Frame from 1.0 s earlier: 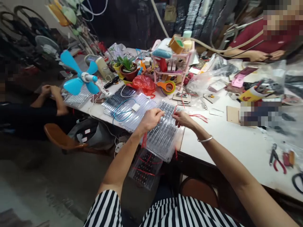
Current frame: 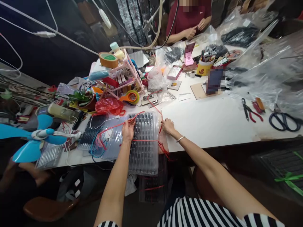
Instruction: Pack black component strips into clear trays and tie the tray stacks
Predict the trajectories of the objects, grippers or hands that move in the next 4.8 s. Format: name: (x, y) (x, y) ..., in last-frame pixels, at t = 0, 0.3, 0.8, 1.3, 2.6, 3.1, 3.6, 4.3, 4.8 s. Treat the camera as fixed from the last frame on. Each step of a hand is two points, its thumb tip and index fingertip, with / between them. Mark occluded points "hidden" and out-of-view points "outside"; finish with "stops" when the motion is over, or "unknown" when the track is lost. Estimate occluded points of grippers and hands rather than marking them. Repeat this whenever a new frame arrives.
red plastic tying string: (142, 113) (143, 114) (161, 123) (178, 184) (139, 152) (137, 157) (132, 145) (132, 140) (135, 146)
left hand: (127, 119)/(132, 119) (128, 120)/(133, 120) (125, 121)/(135, 122) (156, 206)/(161, 199) (132, 171)/(135, 176) (127, 185)/(132, 190) (119, 159)/(123, 162) (126, 152)/(128, 151) unknown
right hand: (164, 124)/(162, 123) (164, 130)/(164, 128) (171, 165)/(171, 166) (191, 208)/(187, 207) (146, 138)/(140, 132) (139, 144)/(135, 141) (132, 157)/(136, 160) (132, 151)/(138, 153) (140, 154)/(141, 159)

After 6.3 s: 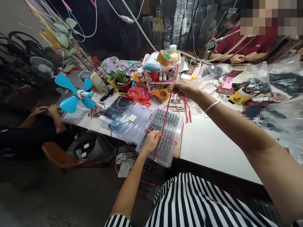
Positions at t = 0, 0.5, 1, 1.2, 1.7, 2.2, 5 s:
red plastic tying string: (166, 115) (166, 119) (165, 122) (164, 112) (163, 113) (165, 113) (171, 112)
stack of clear trays with black strips: (162, 136) (162, 134) (162, 138) (161, 138) (159, 143) stops
left hand: (159, 134)/(161, 132) (151, 150)/(151, 151) (154, 144)/(153, 144) (161, 129)/(163, 128) (160, 123)/(163, 125) (164, 121)/(166, 124) (168, 111)/(170, 113)

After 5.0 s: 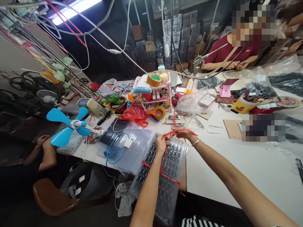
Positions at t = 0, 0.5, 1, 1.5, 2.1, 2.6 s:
red plastic tying string: (169, 135) (169, 134) (168, 136) (167, 142) (171, 140) (169, 138)
left hand: (165, 135)/(168, 137) (168, 134)/(170, 136) (169, 139)/(171, 137) (169, 140)/(168, 134) (171, 139)/(172, 139) (166, 145)/(169, 146)
right hand: (170, 129)/(170, 132) (168, 135)/(169, 136) (170, 138)/(171, 140) (170, 139)/(171, 142) (170, 137)/(171, 138) (167, 129)/(167, 127)

